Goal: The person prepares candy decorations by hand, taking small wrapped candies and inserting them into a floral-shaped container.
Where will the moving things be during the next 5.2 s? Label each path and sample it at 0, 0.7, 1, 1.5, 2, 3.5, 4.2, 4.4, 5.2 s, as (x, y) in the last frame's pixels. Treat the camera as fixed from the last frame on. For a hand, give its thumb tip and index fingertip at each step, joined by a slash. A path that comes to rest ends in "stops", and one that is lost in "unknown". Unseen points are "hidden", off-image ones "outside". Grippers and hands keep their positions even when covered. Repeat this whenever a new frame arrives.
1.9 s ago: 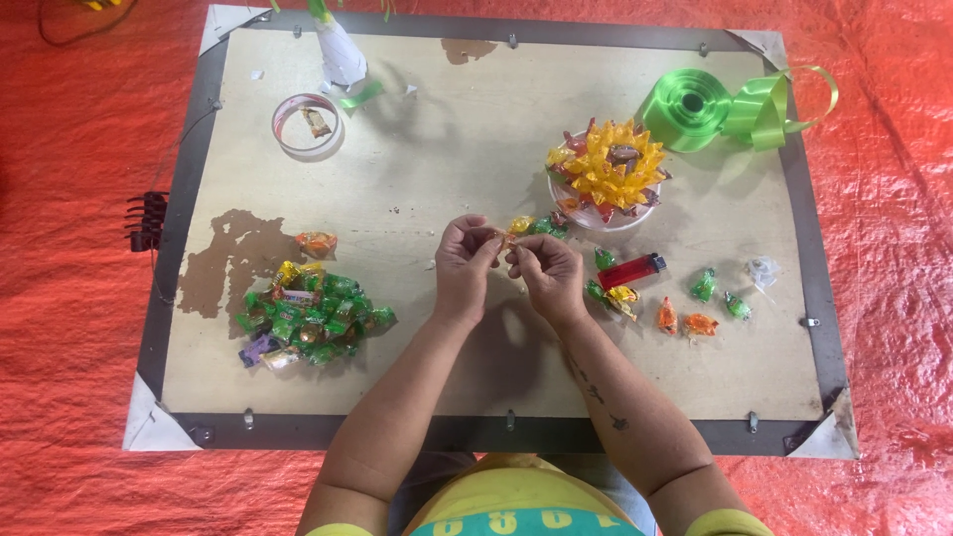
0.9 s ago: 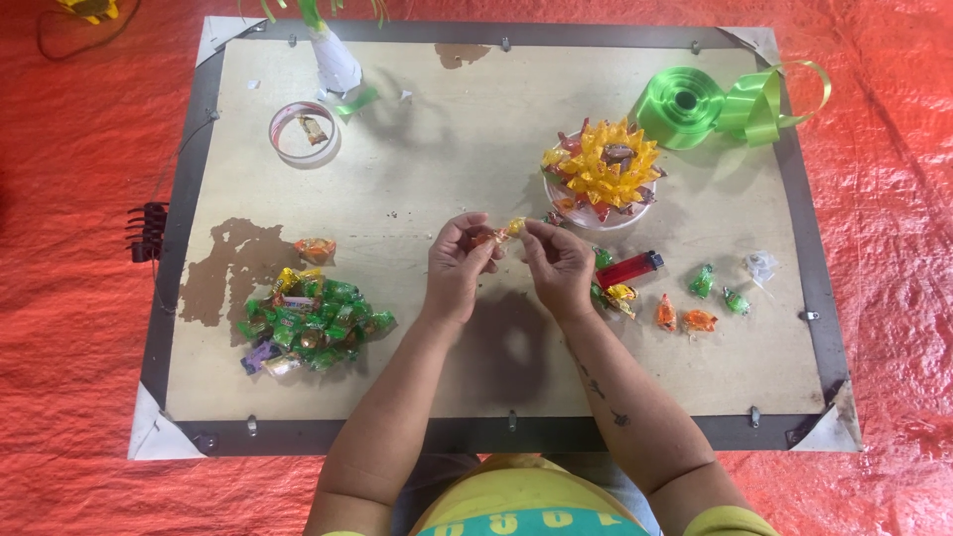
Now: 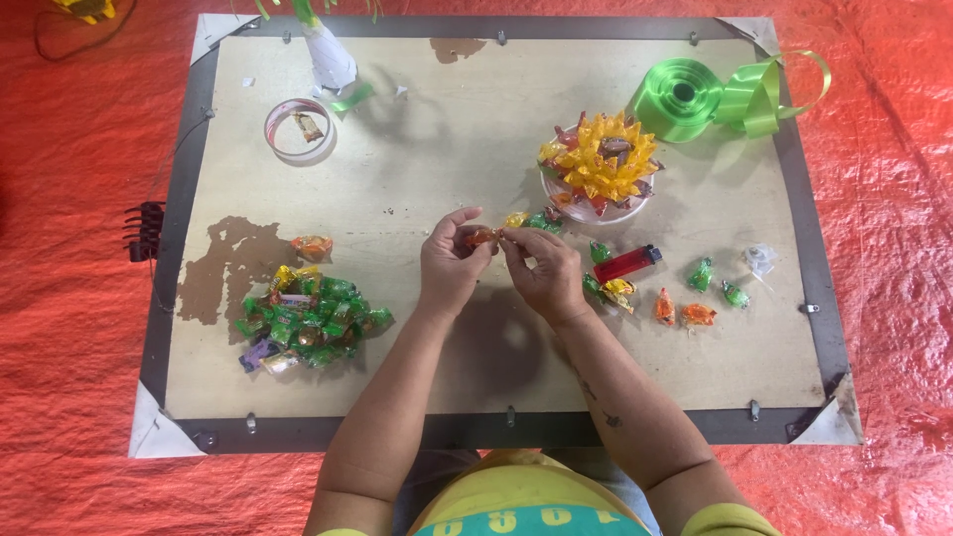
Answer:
left hand: (496, 244)/(481, 214) (495, 260)/(506, 234) (494, 263)/(496, 230) (485, 260)/(487, 231) (481, 250)/(483, 228) (497, 258)/(499, 239) (492, 249)/(499, 238) (489, 243)/(491, 224) (493, 237)/(484, 237)
right hand: (504, 240)/(502, 229) (508, 260)/(504, 261) (512, 253)/(500, 251) (501, 258)/(495, 255) (530, 233)/(520, 223) (499, 244)/(500, 253) (516, 234)/(508, 244) (504, 245)/(506, 244) (496, 243)/(498, 243)

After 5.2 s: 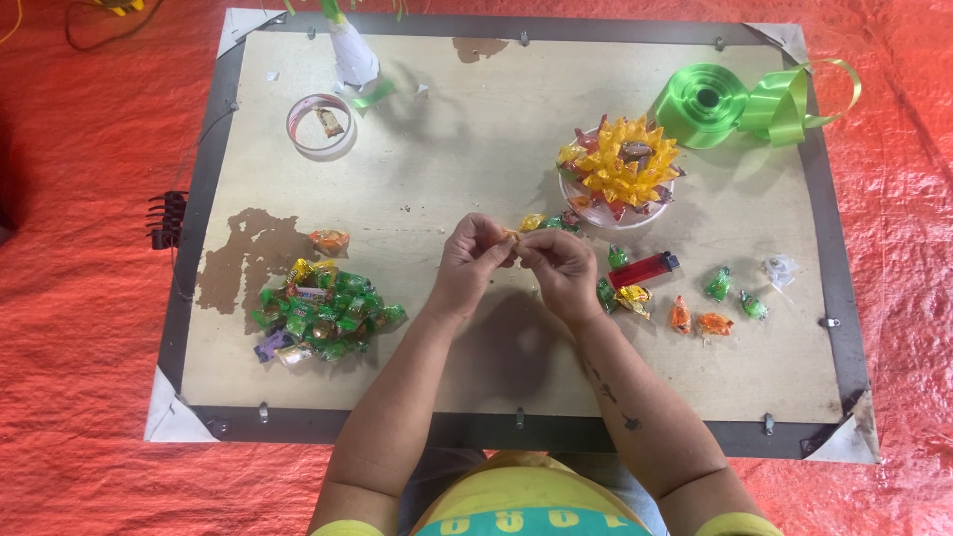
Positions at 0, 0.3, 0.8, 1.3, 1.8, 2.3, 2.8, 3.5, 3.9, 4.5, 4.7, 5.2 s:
orange wrapped candy: (511, 241) (514, 244) (507, 231) (526, 239) (524, 247) (525, 257) (523, 241) (511, 239) stops
left hand: (511, 238)/(502, 238) (512, 246)/(501, 240) (499, 243)/(488, 231) (529, 251)/(525, 236) (535, 256)/(534, 241) (523, 260)/(522, 253) (518, 234)/(520, 237) (502, 227)/(512, 234) (506, 230)/(516, 240) (508, 228)/(515, 241) (511, 231)/(515, 237) (503, 230)/(511, 236)
right hand: (514, 244)/(516, 244) (528, 246)/(527, 250) (551, 228)/(536, 237) (543, 229)/(548, 229) (531, 239)/(530, 233) (538, 243)/(534, 232) (531, 237)/(535, 222) (546, 231)/(533, 237) (579, 217)/(572, 252) (534, 233)/(535, 241) (538, 229)/(535, 238) (528, 238)/(530, 239)

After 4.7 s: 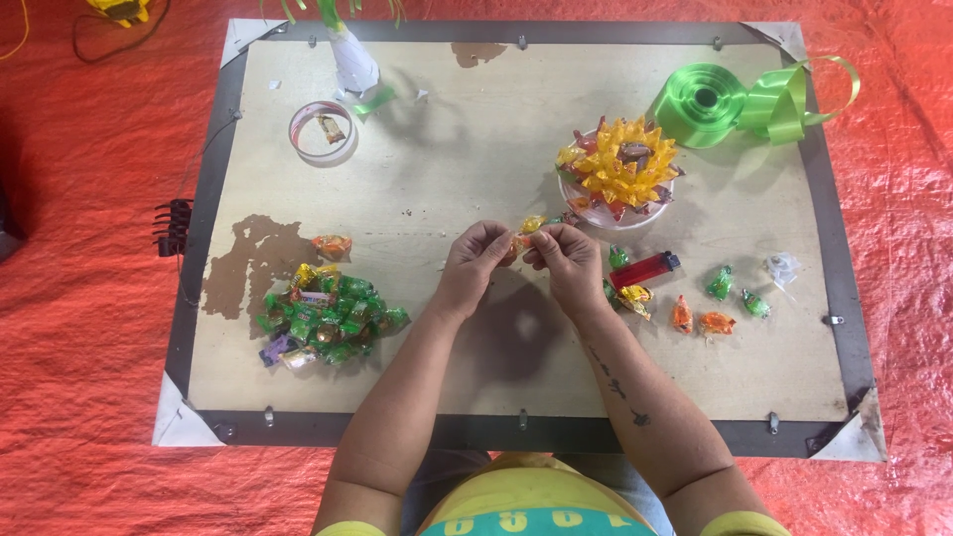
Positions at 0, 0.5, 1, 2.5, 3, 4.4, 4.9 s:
left hand: (510, 232)/(514, 239) (502, 232)/(511, 237) (509, 228)/(512, 237) (458, 221)/(485, 239) (497, 232)/(506, 242) (494, 233)/(506, 239) (486, 237)/(493, 240)
right hand: (538, 230)/(534, 239) (528, 239)/(529, 240) (524, 242)/(525, 237) (507, 260)/(516, 252) (516, 252)/(525, 235) (518, 248)/(526, 234) (505, 253)/(517, 239)

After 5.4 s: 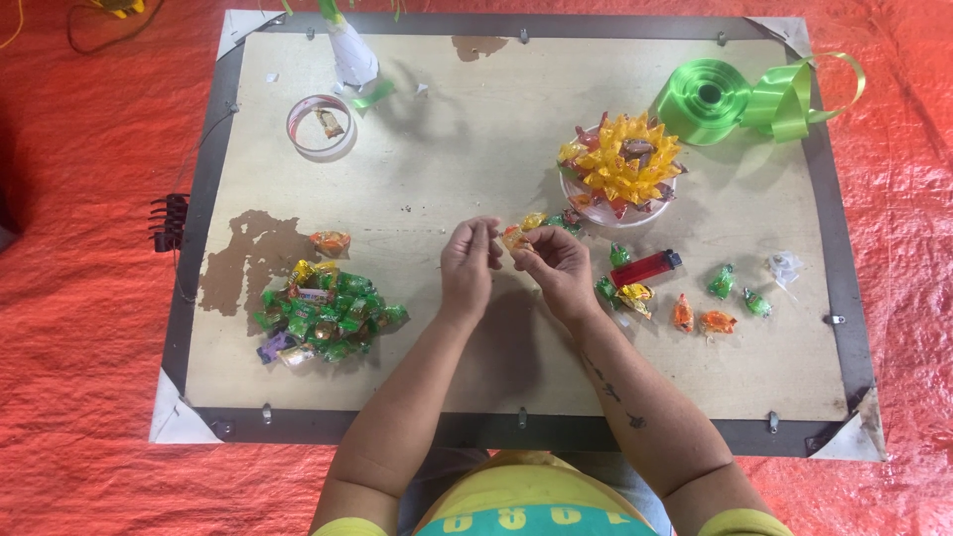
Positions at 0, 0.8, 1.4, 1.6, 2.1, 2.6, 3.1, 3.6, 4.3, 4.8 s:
left hand: (481, 225)/(502, 230) (506, 225)/(502, 232) (489, 223)/(498, 234) (411, 207)/(432, 211) (482, 213)/(485, 216) (480, 210)/(503, 225) (503, 228)/(497, 225) (492, 222)/(503, 225) (497, 225)/(492, 234) (481, 215)/(481, 225)
right hand: (510, 252)/(522, 236) (504, 248)/(516, 238) (499, 245)/(510, 242) (508, 250)/(517, 246) (516, 246)/(520, 231) (513, 247)/(519, 229) (523, 239)/(526, 223) (513, 243)/(525, 225) (502, 249)/(512, 235) (553, 226)/(540, 243)

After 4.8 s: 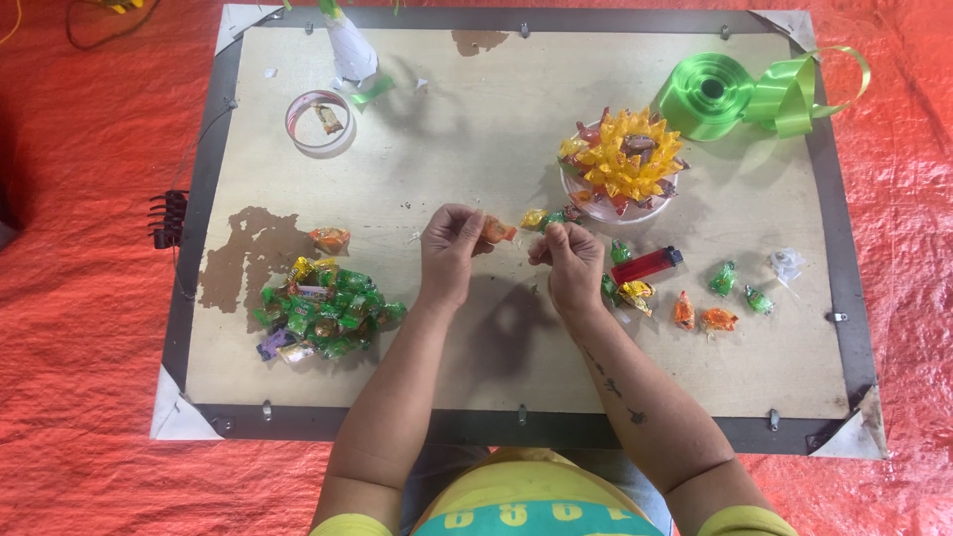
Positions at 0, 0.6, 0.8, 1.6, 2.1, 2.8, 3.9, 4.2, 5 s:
orange wrapped candy: (497, 231) (505, 236) (504, 230) (518, 238) (500, 226) (507, 226) (511, 229) (514, 236) (516, 247)
left hand: (480, 212)/(480, 221) (496, 220)/(502, 226) (481, 214)/(493, 212) (507, 228)/(515, 233) (489, 214)/(494, 213) (494, 220)/(502, 217) (502, 219)/(503, 234) (509, 225)/(512, 237) (511, 230)/(520, 250)
right hand: (553, 222)/(540, 240) (522, 235)/(523, 229) (527, 232)/(526, 228) (533, 228)/(532, 229) (535, 227)/(532, 233) (522, 232)/(526, 227) (527, 235)/(530, 227) (526, 236)/(528, 226) (536, 234)/(527, 240)

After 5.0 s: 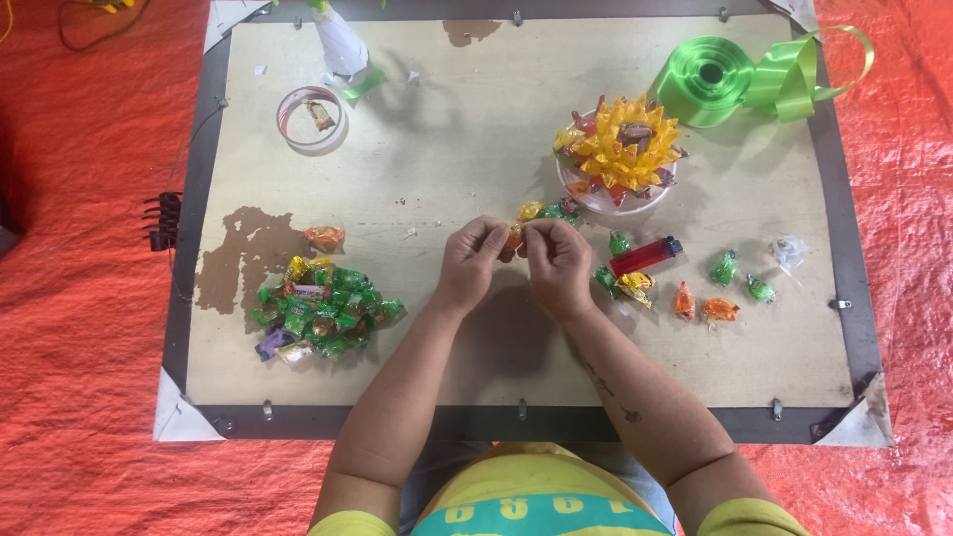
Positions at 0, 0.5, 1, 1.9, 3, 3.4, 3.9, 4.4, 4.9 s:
orange wrapped candy: (512, 241) (502, 219) (515, 227) (513, 228) (521, 234) (522, 231) (516, 235) (500, 237) (497, 236)
left hand: (507, 224)/(516, 244) (484, 207)/(496, 241) (464, 207)/(497, 232) (500, 221)/(508, 213) (522, 239)/(515, 227) (525, 241)/(520, 221) (521, 233)/(519, 225) (494, 222)/(485, 235) (496, 219)/(488, 220)
right hand: (532, 227)/(524, 234) (541, 216)/(536, 223) (534, 222)/(534, 223) (524, 226)/(526, 232) (539, 221)/(538, 226) (548, 214)/(529, 222) (519, 231)/(519, 231) (505, 243)/(507, 237) (505, 240)/(507, 243)

